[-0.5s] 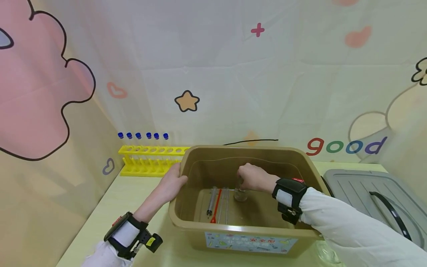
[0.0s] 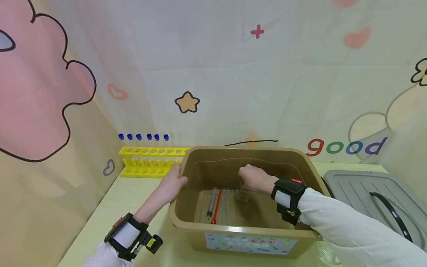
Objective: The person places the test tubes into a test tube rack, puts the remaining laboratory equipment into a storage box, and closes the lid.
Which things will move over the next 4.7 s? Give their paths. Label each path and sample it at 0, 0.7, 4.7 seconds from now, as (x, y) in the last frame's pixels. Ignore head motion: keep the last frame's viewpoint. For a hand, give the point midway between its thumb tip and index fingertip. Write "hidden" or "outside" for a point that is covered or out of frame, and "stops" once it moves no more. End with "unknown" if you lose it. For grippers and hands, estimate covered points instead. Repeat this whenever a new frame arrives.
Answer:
right hand: (242, 183) (247, 179) (334, 155)

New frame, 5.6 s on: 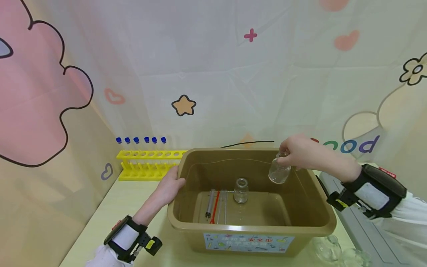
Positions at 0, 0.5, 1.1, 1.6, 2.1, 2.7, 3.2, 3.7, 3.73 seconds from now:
small clear glass bottle: (280, 168) (268, 177) (264, 184) (260, 191) stops
right hand: (278, 160) (269, 167) (265, 173) (260, 179) (260, 180) (260, 179) (260, 172) (274, 162) (275, 161)

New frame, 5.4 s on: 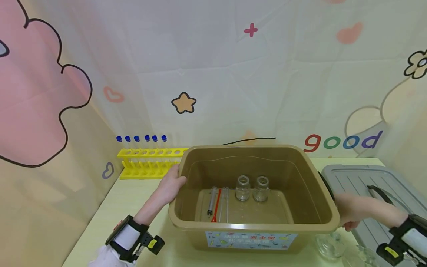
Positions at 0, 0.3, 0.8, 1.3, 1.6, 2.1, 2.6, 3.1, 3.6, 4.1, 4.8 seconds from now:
clear glass flask: (330, 244) (330, 244) (331, 245) (341, 228) (347, 217) (349, 190) (337, 170) (311, 164) (274, 176) (257, 189) (244, 203)
right hand: (327, 217) (327, 225) (325, 228) unknown

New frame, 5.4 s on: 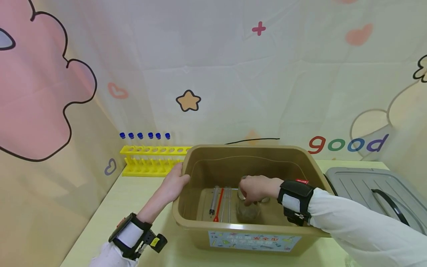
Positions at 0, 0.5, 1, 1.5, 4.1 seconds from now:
clear glass flask: (352, 262) (352, 262) (352, 262) (352, 262) (363, 191)
right hand: (248, 197) (249, 196) (263, 181) (321, 173) (352, 177)

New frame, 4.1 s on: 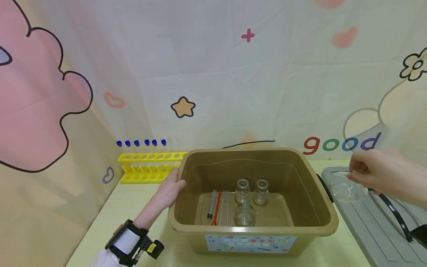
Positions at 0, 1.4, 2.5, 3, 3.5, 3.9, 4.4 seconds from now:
clear glass flask: (348, 188) (267, 200) (268, 212) (267, 213) (275, 214) stops
right hand: (342, 175) (268, 187) (264, 199) (264, 201) (263, 194) (263, 176) (296, 156)

